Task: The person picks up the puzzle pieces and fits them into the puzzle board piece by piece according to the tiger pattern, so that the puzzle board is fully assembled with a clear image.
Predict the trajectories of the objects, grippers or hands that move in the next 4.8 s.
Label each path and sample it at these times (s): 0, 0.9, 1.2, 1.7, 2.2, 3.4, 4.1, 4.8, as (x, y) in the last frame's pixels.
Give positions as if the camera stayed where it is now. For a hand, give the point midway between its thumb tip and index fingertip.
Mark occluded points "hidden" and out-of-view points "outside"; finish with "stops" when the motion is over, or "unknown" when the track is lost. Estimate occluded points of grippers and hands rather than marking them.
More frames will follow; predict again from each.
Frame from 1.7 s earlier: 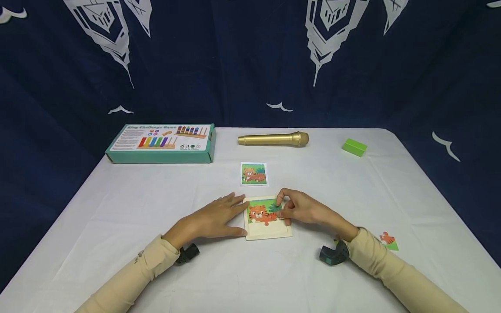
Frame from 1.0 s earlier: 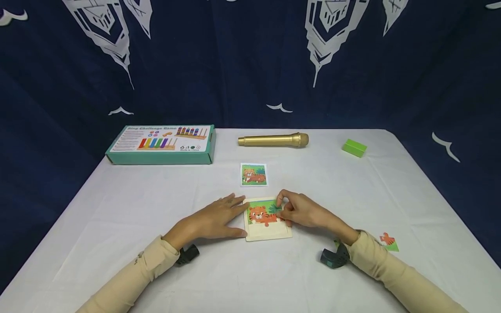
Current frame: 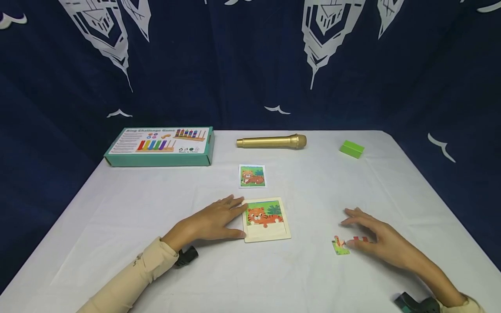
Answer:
puzzle piece with tiger chest and grass: (340, 247) (337, 240) (338, 229) (332, 208) (316, 204) (265, 227) (261, 227) (253, 227)
right hand: (349, 235) (345, 243) (346, 231) (341, 207) (325, 203) (273, 222) (269, 228) (260, 224)

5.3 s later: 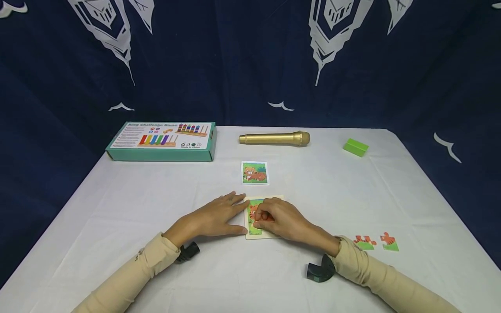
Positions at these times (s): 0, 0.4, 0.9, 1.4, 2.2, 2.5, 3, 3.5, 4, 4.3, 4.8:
puzzle piece with tiger belly and grass: (365, 243) (365, 243) (365, 243) (365, 243) (365, 243) (365, 242) (357, 227) (330, 208) (294, 209) (280, 219) (268, 226)
right hand: (262, 224) (262, 225) (271, 231) (315, 224) (364, 240) (366, 242) (359, 229) (333, 209) (299, 208) (287, 218) (275, 222)

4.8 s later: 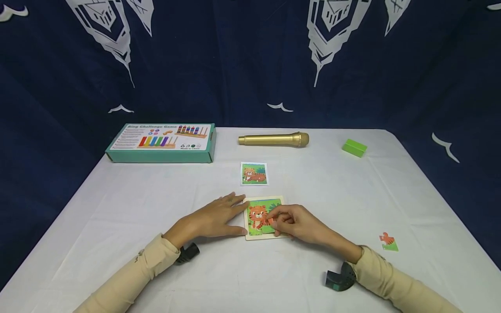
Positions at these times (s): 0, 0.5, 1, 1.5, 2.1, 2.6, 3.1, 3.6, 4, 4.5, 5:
puzzle piece with tiger hind leg and grass: (388, 242) (388, 242) (388, 242) (388, 242) (388, 242) (388, 242) (388, 242) (388, 242) (381, 238) (363, 233) (327, 221)
right hand: (275, 223) (274, 224) (275, 226) (274, 226) (275, 228) (285, 226) (356, 216) (385, 238) (394, 245) (377, 236) (340, 220)

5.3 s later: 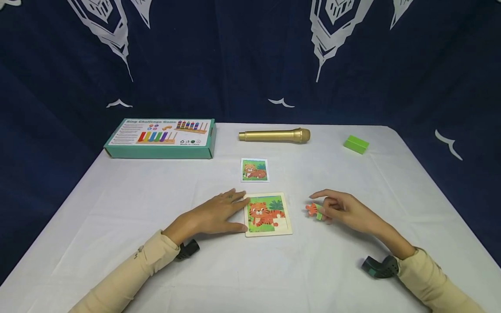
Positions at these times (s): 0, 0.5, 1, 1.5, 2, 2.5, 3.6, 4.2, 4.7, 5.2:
puzzle piece with tiger hind leg and grass: (315, 211) (299, 207) (284, 218) (280, 222) stops
right hand: (323, 205) (306, 205) (294, 217) (288, 221) (288, 221) (285, 219) stops

